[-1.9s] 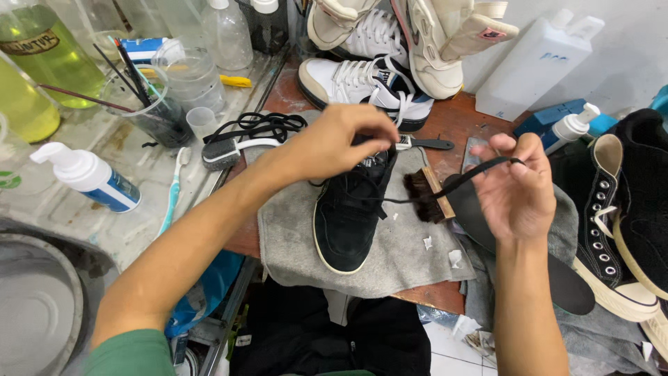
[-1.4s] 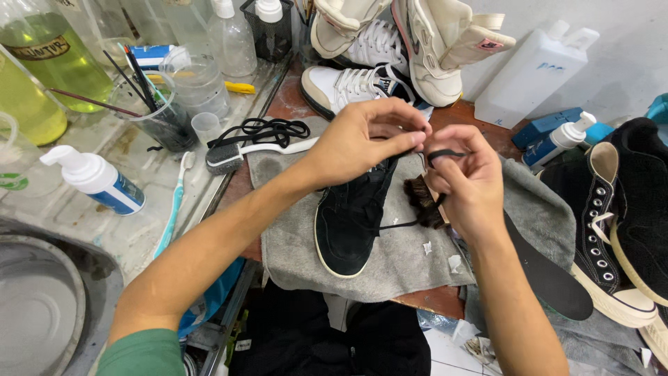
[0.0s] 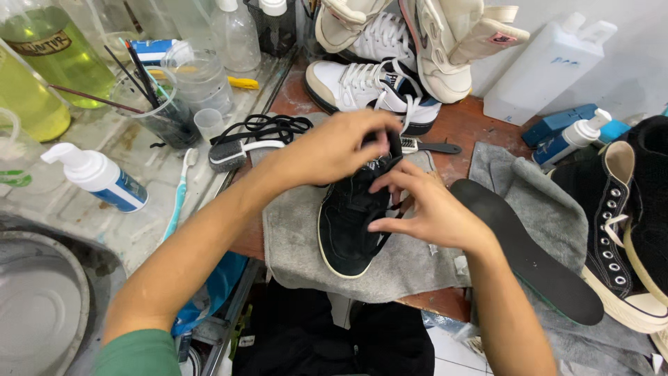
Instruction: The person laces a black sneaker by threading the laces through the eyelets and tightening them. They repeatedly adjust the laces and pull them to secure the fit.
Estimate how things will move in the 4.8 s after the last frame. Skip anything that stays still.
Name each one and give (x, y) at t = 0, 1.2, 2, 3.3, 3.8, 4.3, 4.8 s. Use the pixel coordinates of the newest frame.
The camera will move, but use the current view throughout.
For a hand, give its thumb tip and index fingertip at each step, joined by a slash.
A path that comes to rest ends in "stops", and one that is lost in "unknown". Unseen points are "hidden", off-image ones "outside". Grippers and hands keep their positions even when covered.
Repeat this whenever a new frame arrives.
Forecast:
black shoelace being threaded: (388, 172) (404, 228) (400, 212) (411, 194) (423, 156) (434, 110) (452, 22)
left hand: (386, 147)/(397, 134) (368, 193)/(365, 183) (372, 142)/(378, 153) (404, 144)/(423, 149) (423, 103)/(449, 96) (467, 38)/outside outside
right hand: (374, 225)/(375, 192) (378, 211)/(377, 197) (387, 182)/(393, 181) (419, 168)/(418, 172) (439, 134)/(439, 132) (474, 48)/(492, 29) outside

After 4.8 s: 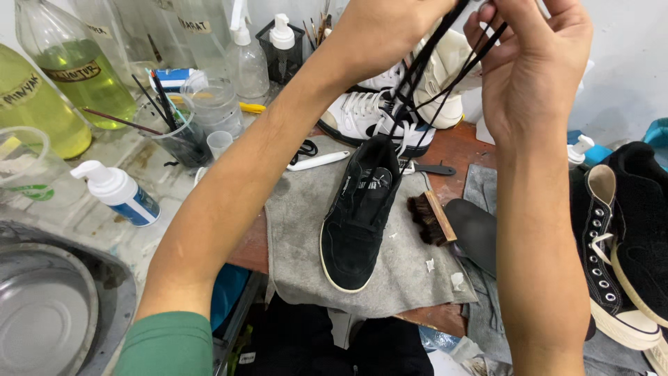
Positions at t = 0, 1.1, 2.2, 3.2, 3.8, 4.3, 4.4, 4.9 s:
black shoelace being threaded: (438, 63) (433, 134) (414, 157) (421, 169) (418, 186) (424, 166) (419, 177) (379, 214)
left hand: outside/(418, 8) (415, 133)/(433, 114) (354, 128)/(362, 124) (411, 169)/(426, 162) (417, 149)/(429, 143) (421, 161)/(432, 153) (404, 151)/(410, 137) (376, 158)/(361, 160)
right hand: outside (426, 142)/(421, 151) (467, 176)/(454, 215) (438, 169)/(431, 162) (445, 164)/(448, 155) (439, 153)/(443, 146) (463, 150)/(470, 147) (400, 188)/(402, 188)

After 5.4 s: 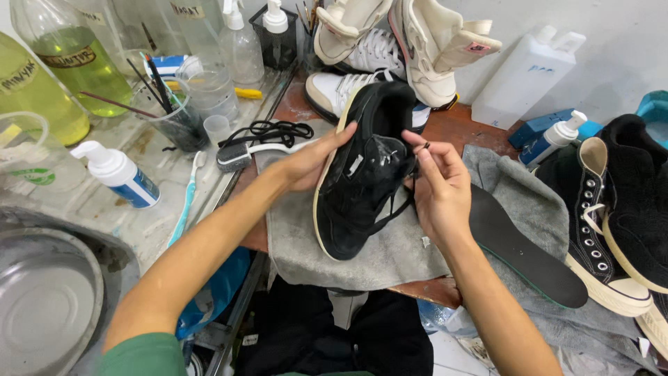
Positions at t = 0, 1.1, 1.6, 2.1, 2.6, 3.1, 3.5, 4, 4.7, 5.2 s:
black suede sneaker: (360, 172) hidden hidden (285, 35) (359, 194) (342, 204) (342, 202) (340, 203) (343, 190) (344, 191)
black shoelace being threaded: (397, 207) (382, 168) (383, 169) (385, 170) (409, 240) (398, 220) (392, 212) (389, 220) (409, 178) (301, 170)
right hand: (421, 149)/(420, 152) (473, 240)/(468, 239) unknown

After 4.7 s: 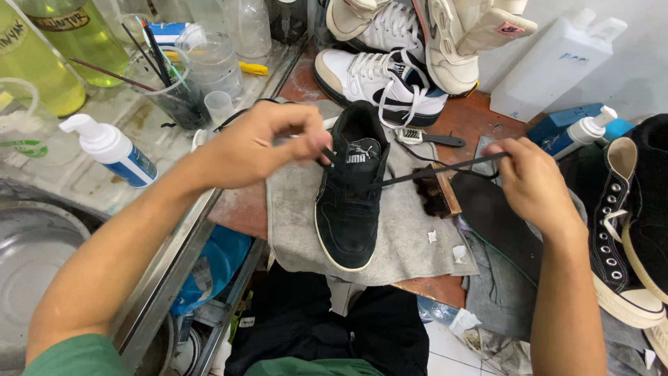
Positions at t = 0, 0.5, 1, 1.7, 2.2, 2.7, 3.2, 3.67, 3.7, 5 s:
black shoelace being threaded: (423, 174) (306, 161) (399, 171) (464, 212) (436, 231) (422, 231) (395, 235) (382, 230) (385, 230) (366, 192)
left hand: (325, 147)/(316, 161) (261, 64)/(266, 77) (398, 178)/(404, 167) (398, 299)/(386, 284) (396, 188)/(412, 177) (360, 190)/(368, 191) (365, 194)/(363, 186) (334, 130)/(325, 126) (323, 98)/(314, 94) (365, 158)/(350, 164)
right hand: (498, 155)/(485, 154) (389, 195)/(389, 187) (420, 162)/(412, 147) (538, 98)/(524, 93) (428, 177)/(420, 171) (400, 189)/(401, 182) (377, 200)/(383, 194) (383, 199)/(381, 196) (384, 199)/(383, 197) (384, 195)/(381, 191)

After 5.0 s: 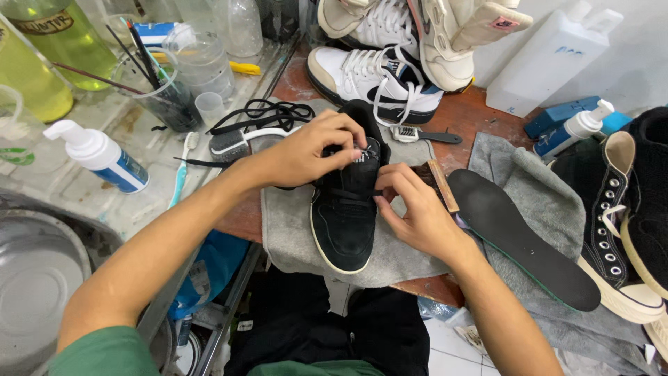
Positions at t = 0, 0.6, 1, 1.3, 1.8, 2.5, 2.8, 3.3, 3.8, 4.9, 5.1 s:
black shoelace being threaded: (360, 193) (349, 169) (412, 172) (400, 196) (344, 191) (352, 188) (382, 207) (375, 195) (377, 250) (375, 227) (392, 197)
left hand: (358, 159)/(343, 165) (355, 144)/(351, 157) (346, 206)/(343, 194) (337, 192)/(351, 187) (332, 171)/(345, 169) (339, 171)/(357, 164) (334, 165)/(350, 159) (323, 147)/(335, 139) (328, 195)/(334, 188) (330, 200)/(321, 199) (326, 199)/(323, 202)
right hand: (378, 196)/(375, 192) (354, 161)/(357, 169) (468, 126)/(461, 132) (461, 190)/(454, 156) (358, 213)/(352, 216) (364, 203)/(348, 197) (391, 219)/(388, 234) (398, 198)/(387, 182) (346, 194)/(338, 187) (404, 144)/(401, 144) (565, 99)/(564, 99)

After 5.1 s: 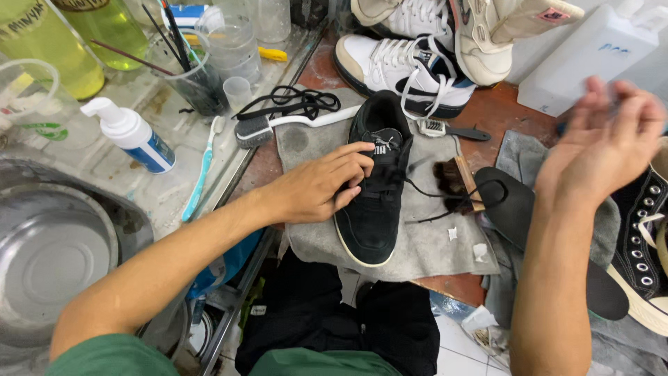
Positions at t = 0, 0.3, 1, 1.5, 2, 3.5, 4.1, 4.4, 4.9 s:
black shoelace being threaded: (423, 191) (353, 198) (471, 167) (388, 180) (401, 184) (478, 175) (449, 186) (441, 201) (417, 223)
left hand: (353, 190)/(350, 192) (358, 193)/(351, 191) (360, 194)/(366, 178) (374, 181)/(376, 173) (389, 188)/(379, 180) (421, 165)/(432, 158) (407, 167)/(416, 167) (408, 177)/(413, 180) (396, 178)/(400, 173)
right hand: (620, 98)/(619, 98) (374, 190)/(377, 174) (644, 116)/(626, 141) (389, 189)/(391, 178) (408, 192)/(409, 176) (544, 158)/(547, 158) (450, 174)/(462, 150) (422, 175)/(424, 170) (395, 204)/(404, 193)

